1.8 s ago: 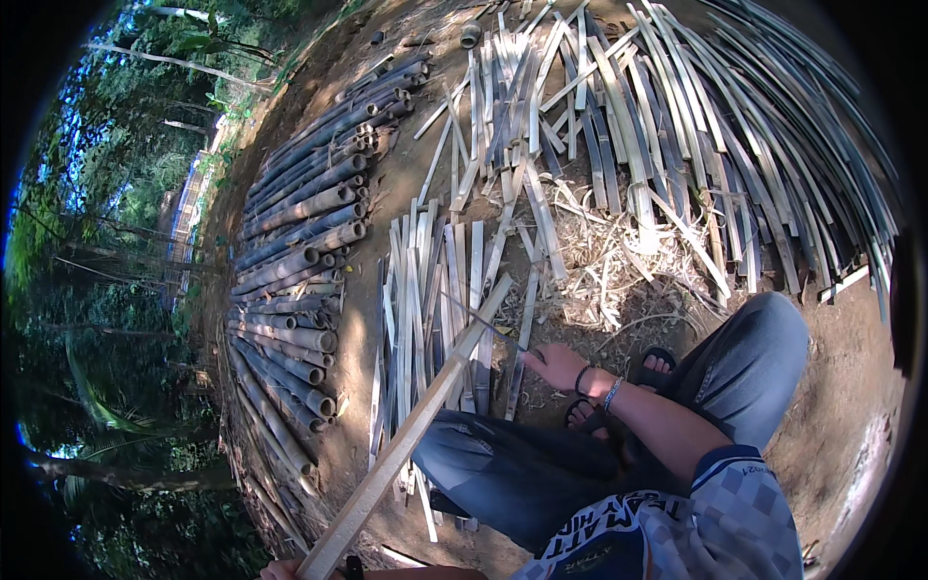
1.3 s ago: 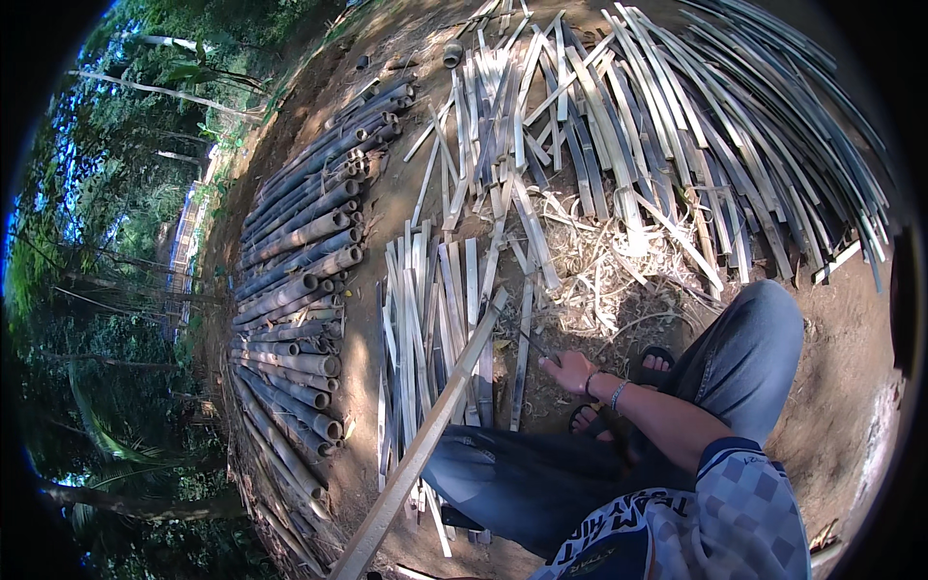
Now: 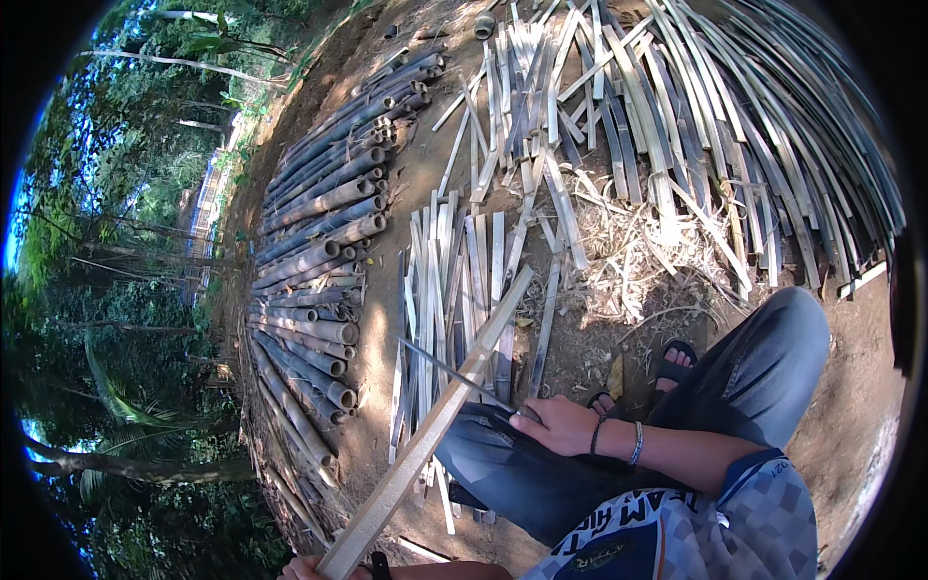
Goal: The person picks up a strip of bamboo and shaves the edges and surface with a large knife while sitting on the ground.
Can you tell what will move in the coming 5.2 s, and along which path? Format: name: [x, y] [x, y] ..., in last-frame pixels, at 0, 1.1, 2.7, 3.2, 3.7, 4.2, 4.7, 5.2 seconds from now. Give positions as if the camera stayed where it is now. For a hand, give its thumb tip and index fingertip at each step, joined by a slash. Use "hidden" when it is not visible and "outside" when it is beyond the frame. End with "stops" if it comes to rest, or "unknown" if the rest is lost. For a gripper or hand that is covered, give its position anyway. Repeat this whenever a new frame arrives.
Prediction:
large knife: [467, 381] [458, 374] [460, 366] [506, 327] [506, 332] [516, 319] [554, 318] [511, 311]
right hand: [513, 421]/[531, 420] [524, 395]/[540, 397] [527, 386]/[543, 385] [535, 369]/[552, 372] [537, 362]/[553, 368] [550, 350]/[569, 361] [559, 344]/[576, 356] [550, 340]/[568, 346]

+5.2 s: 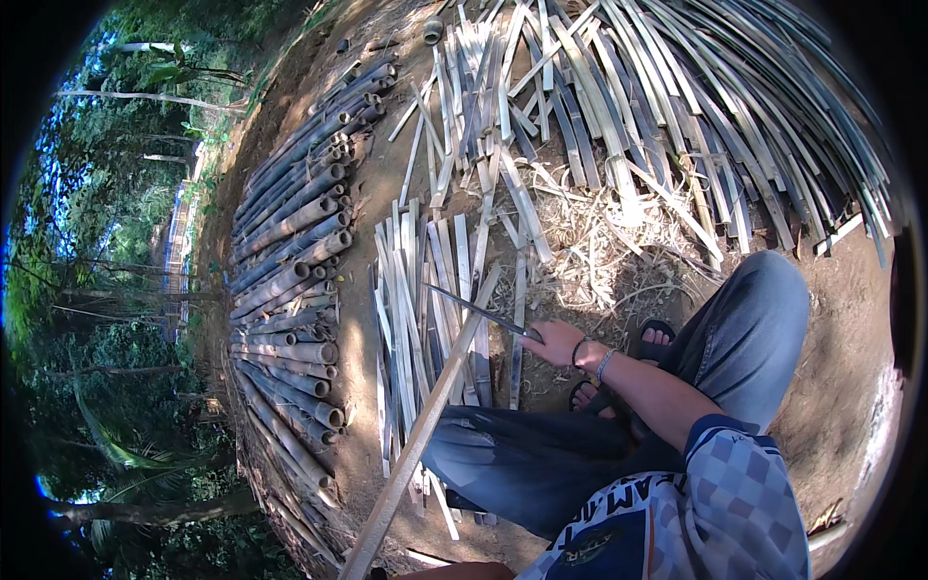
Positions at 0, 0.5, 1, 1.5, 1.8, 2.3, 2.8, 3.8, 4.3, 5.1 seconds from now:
large knife: [481, 310] [527, 280] [487, 302] [458, 357] [500, 325] [472, 343] [495, 327] [446, 364] [438, 373] [437, 452]
long pale bamboo strip: [423, 425] [438, 405] [419, 422] [407, 423] [406, 422] [404, 415] [405, 415] [403, 419] [419, 437] [451, 448]
right hand: [524, 335]/[544, 339] [534, 311]/[552, 322] [509, 332]/[528, 343] [504, 395]/[518, 398] [514, 363]/[529, 373] [508, 374]/[522, 379] [519, 361]/[533, 370] [495, 387]/[509, 389] [495, 414]/[516, 414] [516, 477]/[522, 465]

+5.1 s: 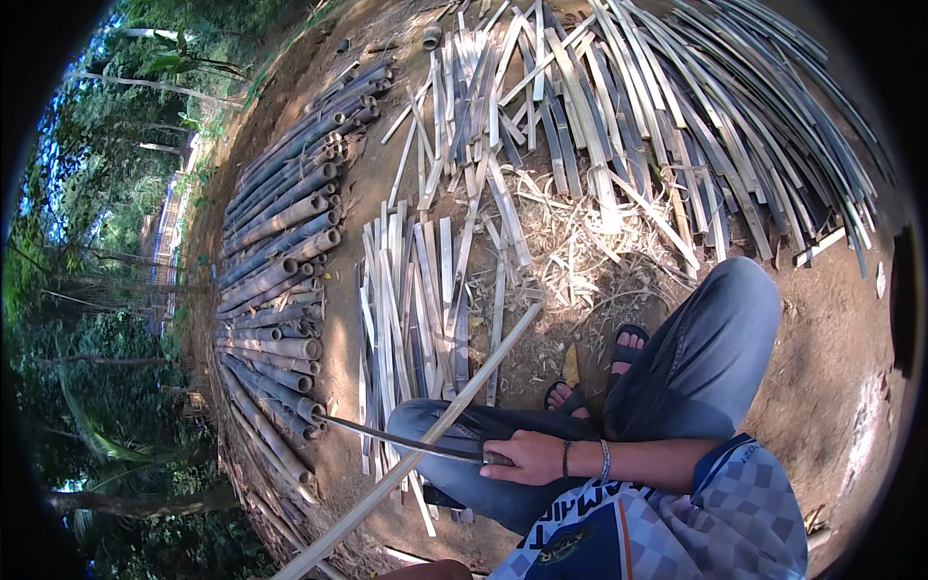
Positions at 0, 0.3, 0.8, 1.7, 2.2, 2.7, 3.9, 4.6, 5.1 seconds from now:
large knife: [410, 444] [438, 407] [416, 424] [411, 387] [419, 352] [423, 322] [453, 336] [476, 332] [510, 314]
long pale bamboo strip: [425, 441] [408, 450] [390, 441] [335, 429] [331, 396] [315, 355] [327, 353] stops
left hand: outside outside outside [136, 544]/[154, 517] [109, 490]/[133, 466] [83, 400]/[111, 385] [77, 399]/[109, 391] [82, 407]/[113, 397] [79, 412]/[110, 399]
right hand: [485, 469]/[493, 459] [489, 454]/[505, 453] [487, 462]/[503, 459] [473, 431]/[488, 431] [470, 396]/[486, 403] [471, 368]/[486, 376] [483, 374]/[495, 387] [493, 360]/[503, 375] [513, 347]/[519, 367]

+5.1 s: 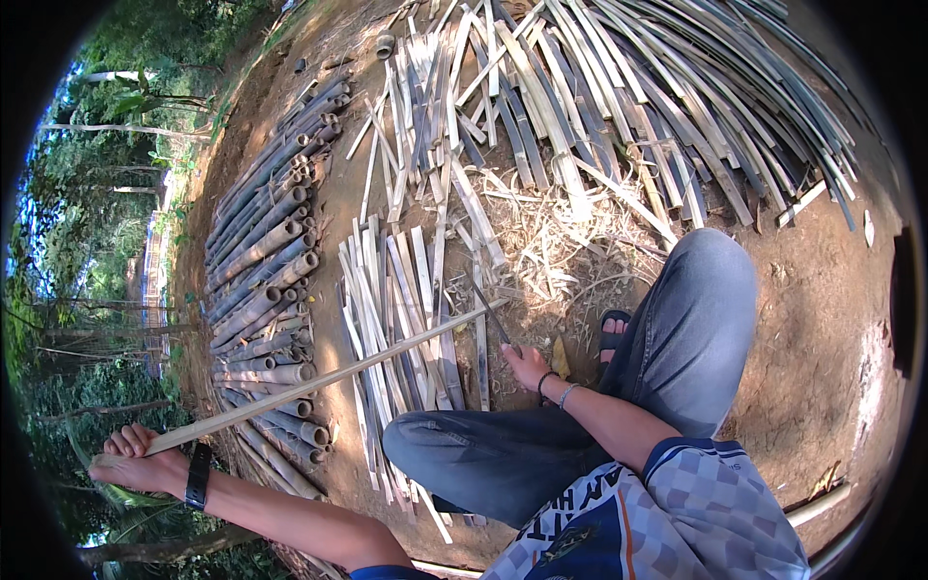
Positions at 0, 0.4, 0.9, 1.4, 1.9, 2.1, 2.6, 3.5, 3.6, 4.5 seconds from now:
large knife: [492, 315] [474, 321] [468, 334] [505, 309] [494, 318] [502, 314] [486, 320] [460, 323] [412, 328] [413, 331]
long pale bamboo strip: [312, 384] [313, 387] [315, 381] [312, 383] [309, 390] [302, 388] [305, 394] [296, 388] [292, 394] [206, 454]
left hand: [90, 467]/[116, 451] [90, 470]/[118, 456] [88, 464]/[117, 451] [88, 466]/[114, 449] [91, 473]/[116, 452] [91, 470]/[117, 454] [97, 474]/[123, 462] [87, 466]/[119, 452] [92, 474]/[120, 457] [104, 489]/[124, 457]
right hand: [499, 348]/[508, 367] [493, 354]/[505, 372] [488, 360]/[502, 372] [507, 351]/[518, 363] [509, 357]/[524, 364] [507, 353]/[521, 363] [487, 366]/[499, 370] [478, 372]/[491, 376] [462, 382]/[473, 383] [460, 384]/[470, 390]

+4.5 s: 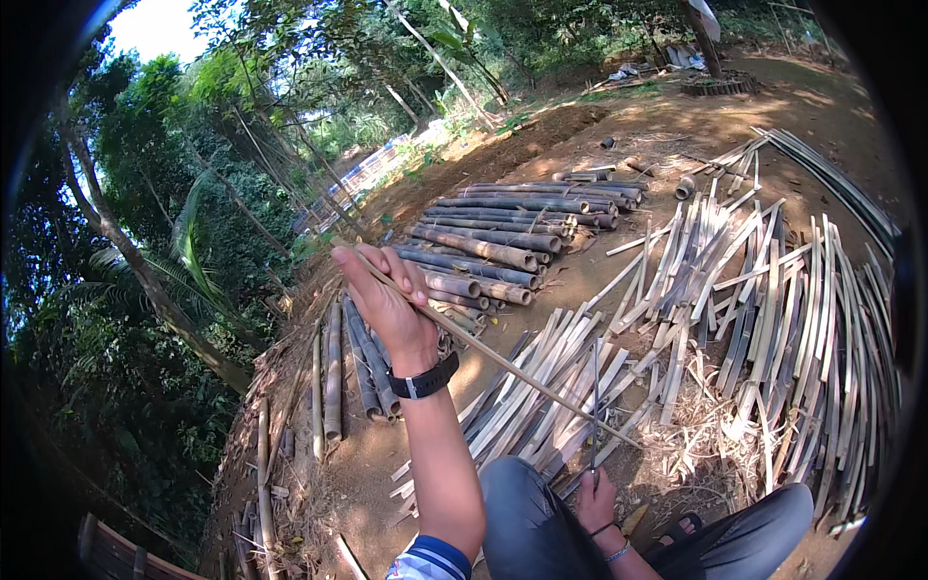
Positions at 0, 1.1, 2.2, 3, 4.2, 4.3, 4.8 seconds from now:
large knife: [596, 413] [604, 412] [586, 407] [603, 422] [623, 444] [629, 447] [613, 448]
long pale bamboo strip: [486, 351] [510, 344] [522, 361] [532, 380] [525, 390] [525, 389] [512, 397]
left hand: [337, 257]/[387, 269] [361, 236]/[417, 253] [353, 256]/[407, 269] [332, 263]/[378, 275] [319, 273]/[359, 289] [318, 274]/[357, 289] [308, 283]/[348, 298]
right hand: [590, 473]/[586, 482] [598, 475]/[591, 490] [581, 476]/[572, 491] [601, 473]/[595, 487] [615, 477]/[613, 486] [618, 478]/[614, 489] [612, 481]/[603, 497]

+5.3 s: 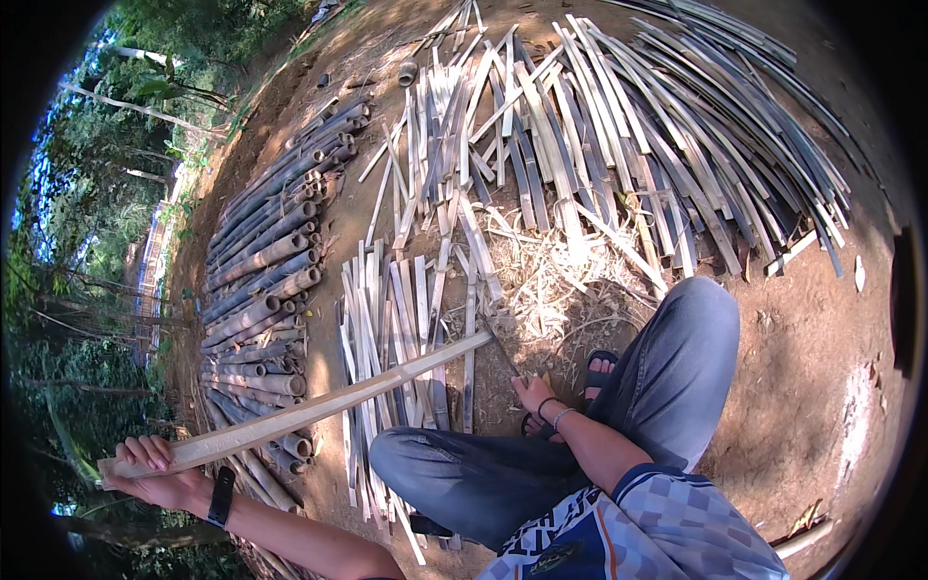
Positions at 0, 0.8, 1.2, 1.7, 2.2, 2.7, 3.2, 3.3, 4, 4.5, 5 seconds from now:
large knife: [500, 348] [493, 345] [480, 347] [608, 197] [679, 146] [654, 153] [626, 156] [620, 161] [555, 164] [616, 149] [639, 160]
long pale bamboo strip: [307, 413] [286, 508] [291, 390] hidden hidden hidden hidden hidden hidden hidden hidden
right hand: [509, 377]/[520, 386] [511, 380]/[529, 388] [489, 375]/[505, 395] [641, 299]/[650, 306] [699, 206]/[697, 220] [683, 204]/[677, 215] [651, 224]/[657, 241] [643, 228]/[648, 245] [582, 285]/[575, 276] [625, 248]/[615, 250] [648, 283]/[641, 280]

